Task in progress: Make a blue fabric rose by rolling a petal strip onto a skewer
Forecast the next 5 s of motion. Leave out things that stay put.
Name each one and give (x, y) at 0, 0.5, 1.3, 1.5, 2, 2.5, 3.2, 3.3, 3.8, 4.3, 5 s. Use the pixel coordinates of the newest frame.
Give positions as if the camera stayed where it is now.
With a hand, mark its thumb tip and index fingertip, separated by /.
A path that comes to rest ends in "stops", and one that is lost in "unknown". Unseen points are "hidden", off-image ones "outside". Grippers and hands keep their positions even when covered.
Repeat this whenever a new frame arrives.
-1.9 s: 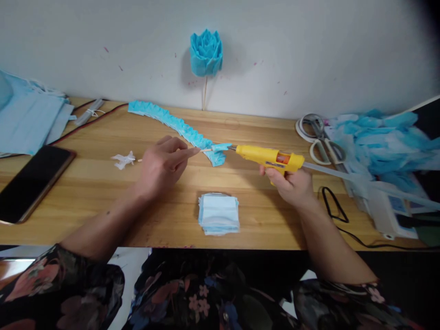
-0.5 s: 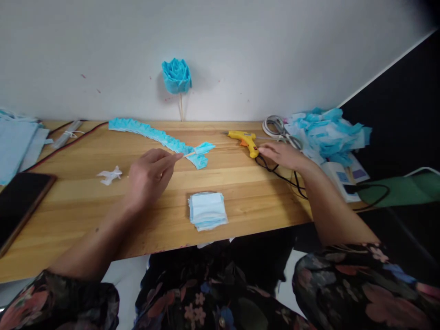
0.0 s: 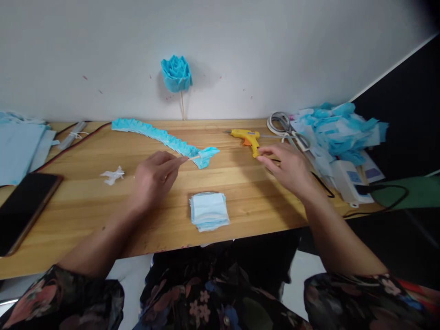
wooden skewer: (190, 159) (191, 160) (197, 170) (196, 170) (195, 169) (196, 171) (195, 170) (195, 170) (194, 170) (194, 169) (189, 175)
left hand: (176, 164)/(189, 159) (175, 164)/(188, 160) (184, 180)/(196, 177) (181, 179)/(193, 176) (180, 179)/(192, 173) (182, 179)/(192, 177) (182, 176)/(190, 179) (182, 175)/(190, 179) (181, 176)/(191, 175) (181, 174)/(190, 173) (174, 175)/(186, 176)
right hand: (259, 156)/(256, 154) (217, 154)/(217, 151) (216, 164)/(214, 167) (216, 164)/(213, 167) (215, 164)/(210, 166) (215, 165)/(209, 164) (211, 172)/(205, 168) (210, 173)/(204, 167) (219, 156)/(209, 150) (212, 162)/(203, 146) (213, 170)/(208, 171)

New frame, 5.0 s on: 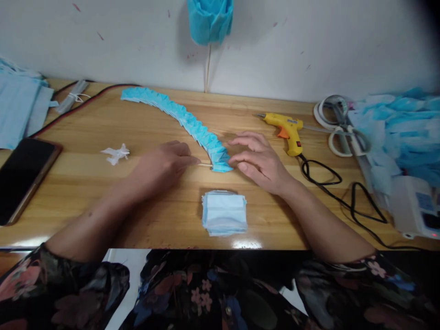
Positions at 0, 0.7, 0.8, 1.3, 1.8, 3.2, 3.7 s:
right hand: (237, 166)/(228, 165) (251, 152)/(232, 151) (258, 147)/(237, 148) (229, 169)/(221, 166) (226, 172)/(216, 163) (241, 160)/(227, 160) (242, 157)/(229, 158)

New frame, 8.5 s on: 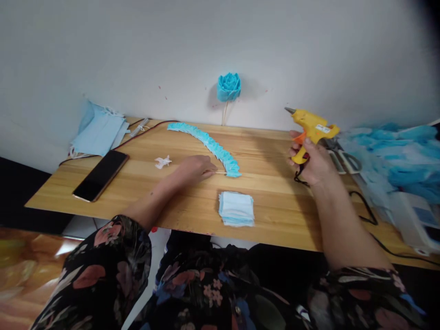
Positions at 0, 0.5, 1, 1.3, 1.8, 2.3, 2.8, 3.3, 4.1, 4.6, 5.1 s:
yellow hot glue gun: (313, 127) (287, 139) (271, 148) (271, 147) (274, 145) (275, 145) (286, 151) stops
wooden skewer: (219, 173) (220, 173) (220, 173) (220, 172) (218, 163) (218, 163) (219, 166) (220, 172) stops
left hand: (215, 171)/(212, 176) (215, 171)/(214, 175) (214, 171)/(213, 174) (213, 170)/(210, 175) (212, 163)/(211, 167) (213, 163)/(211, 167) (213, 166)/(213, 170) (215, 171)/(219, 173) (217, 171)/(219, 177) (218, 172)/(220, 178) (216, 172)/(220, 173)
right hand: (298, 139)/(294, 139) (280, 148)/(274, 146) (268, 154)/(260, 158) (268, 153)/(260, 158) (271, 148)/(262, 152) (273, 145)/(264, 151) (295, 147)/(303, 163) (254, 162)/(245, 159) (233, 179)/(223, 160) (255, 163)/(239, 147) (244, 173)/(231, 159)

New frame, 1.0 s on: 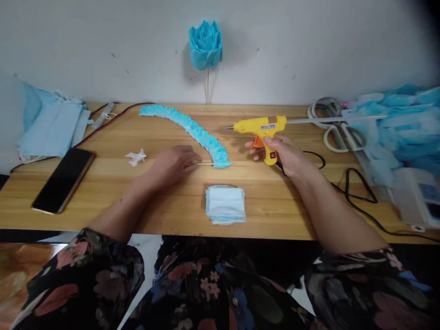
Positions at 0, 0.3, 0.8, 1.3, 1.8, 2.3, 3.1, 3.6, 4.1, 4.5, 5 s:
yellow hot glue gun: (263, 129) (262, 128) (266, 124) (268, 124) (281, 130) stops
wooden skewer: (205, 163) (205, 163) (202, 152) (202, 152) (204, 156) (205, 163) (208, 165) stops
left hand: (197, 162)/(198, 165) (197, 162)/(194, 167) (194, 153)/(195, 157) (195, 153)/(195, 158) (195, 157)/(197, 161) (199, 162)/(205, 164) (202, 163)/(205, 168) (202, 163)/(206, 169) (200, 163)/(206, 163) stops
right hand: (259, 137)/(250, 142) (259, 136)/(250, 142) (263, 128)/(253, 134) (265, 125)/(255, 132) (291, 124)/(300, 142) (242, 149)/(233, 144) (219, 171)/(207, 149) (242, 152)/(223, 132) (231, 163)/(215, 147) (221, 166)/(215, 155) (235, 157)/(220, 148)

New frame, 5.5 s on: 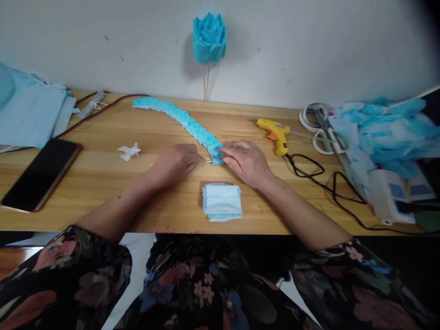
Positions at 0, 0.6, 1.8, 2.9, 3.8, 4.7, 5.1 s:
wooden skewer: (207, 161) (207, 163) (202, 153) (204, 157) (205, 162) stops
left hand: (200, 160)/(204, 163) (197, 161)/(203, 165) (196, 152)/(195, 159) (197, 157)/(198, 161) (197, 160)/(200, 164) stops
right hand: (225, 157)/(218, 151) (251, 135)/(234, 138) (248, 137)/(232, 140) (236, 148)/(228, 137) (229, 159)/(216, 146) (219, 166)/(213, 155) (222, 164)/(210, 150)

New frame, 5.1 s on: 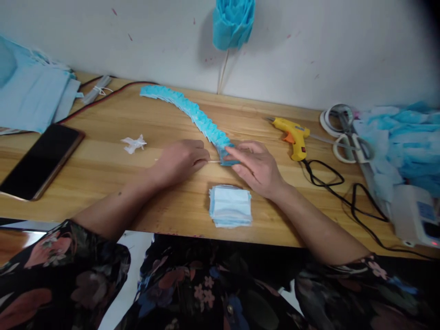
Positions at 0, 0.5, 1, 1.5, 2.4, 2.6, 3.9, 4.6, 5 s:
right hand: (233, 166)/(220, 149) (231, 168)/(218, 153) (237, 163)/(226, 153) (261, 148)/(244, 134) (248, 154)/(233, 142) (238, 162)/(224, 150) (240, 156)/(229, 152) (228, 165)/(221, 158) (252, 155)/(233, 148)

